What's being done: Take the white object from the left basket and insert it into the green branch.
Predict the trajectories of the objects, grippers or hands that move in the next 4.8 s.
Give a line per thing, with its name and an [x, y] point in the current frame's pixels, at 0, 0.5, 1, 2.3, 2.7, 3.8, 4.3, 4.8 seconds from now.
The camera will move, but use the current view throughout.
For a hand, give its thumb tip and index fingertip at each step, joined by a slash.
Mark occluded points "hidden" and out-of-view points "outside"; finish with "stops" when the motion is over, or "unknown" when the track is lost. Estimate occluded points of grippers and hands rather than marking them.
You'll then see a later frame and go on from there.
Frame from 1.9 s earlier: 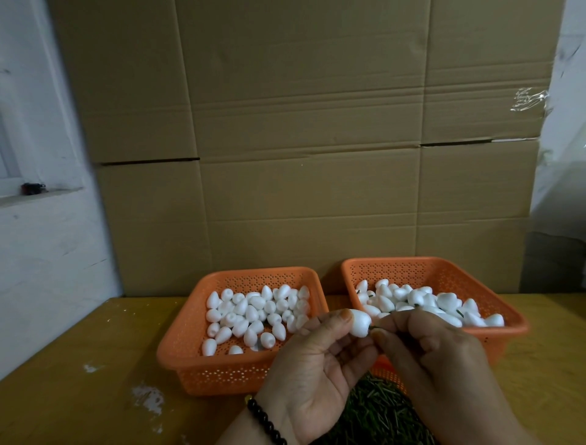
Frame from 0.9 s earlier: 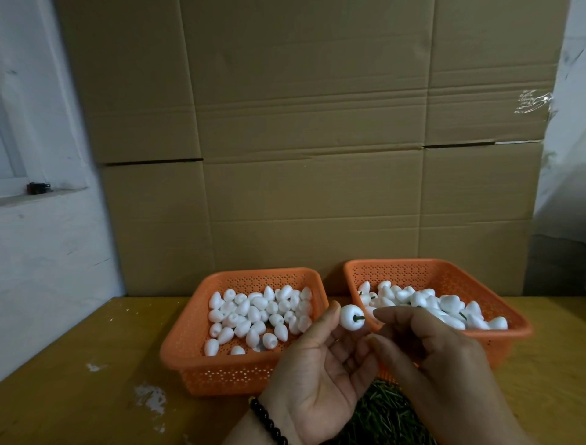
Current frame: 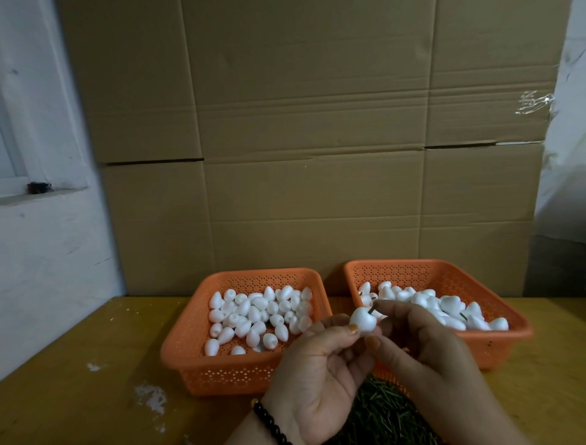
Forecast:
white foam bud: [363, 320] [417, 312] [408, 312] hidden hidden hidden hidden hidden
left hand: [367, 343]/[369, 319] [353, 333]/[349, 320] [342, 328]/[341, 315] [265, 310]/[271, 301] [276, 336]/[283, 316] unknown
right hand: [368, 349]/[368, 313] [410, 314]/[415, 306] [424, 329]/[417, 310] [384, 333]/[377, 330] outside/[324, 395] unknown

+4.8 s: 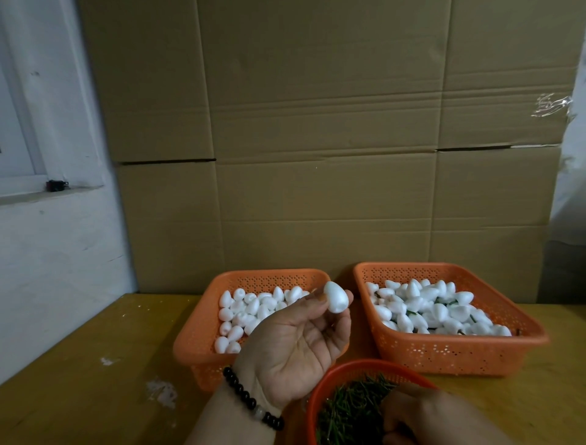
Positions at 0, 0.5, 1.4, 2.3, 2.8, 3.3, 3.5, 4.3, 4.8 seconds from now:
white foam bud: hidden [343, 302] [364, 316] [346, 305] [378, 332] stops

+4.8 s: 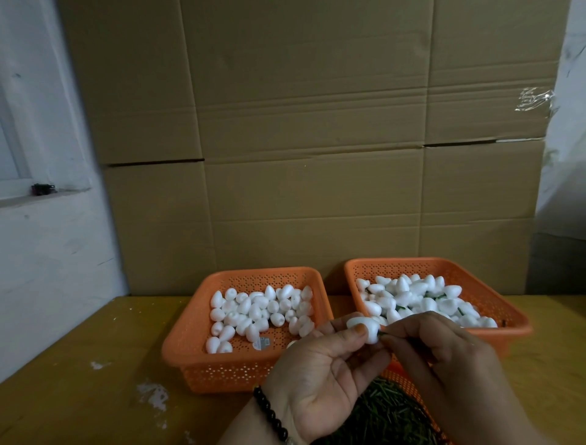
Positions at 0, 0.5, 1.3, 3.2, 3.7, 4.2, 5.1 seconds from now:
left hand: [379, 345]/[383, 331] [377, 345]/[379, 327] [367, 338]/[371, 304] [273, 316]/[275, 304] unknown
right hand: [388, 343]/[385, 337] [382, 337]/[384, 337] [375, 363]/[383, 323] [376, 386]/[368, 364] unknown

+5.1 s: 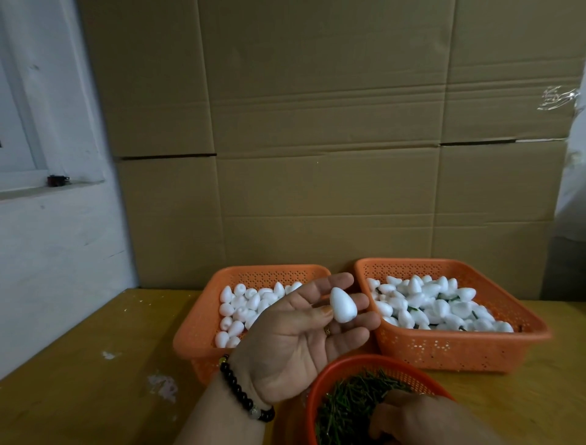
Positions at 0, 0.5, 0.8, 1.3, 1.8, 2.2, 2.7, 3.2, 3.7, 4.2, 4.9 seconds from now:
white foam bud: hidden hidden hidden [347, 307] [341, 298] [361, 322] [373, 332] [377, 338] [379, 340] [380, 341] [354, 311]
short green stem: hidden hidden hidden hidden hidden [394, 335] [397, 334] [396, 343] [397, 345] [398, 345] [364, 310]

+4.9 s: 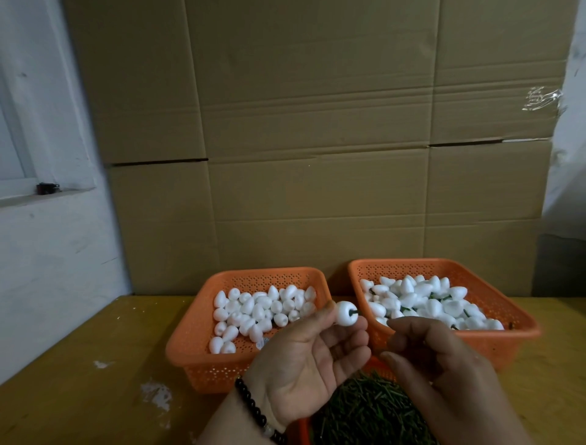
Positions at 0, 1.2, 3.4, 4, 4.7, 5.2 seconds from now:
white foam bud: [344, 314] [363, 336] hidden hidden hidden hidden
short green stem: [353, 312] [371, 322] hidden hidden hidden hidden
left hand: [342, 311]/[363, 322] [377, 349]/[358, 320] unknown

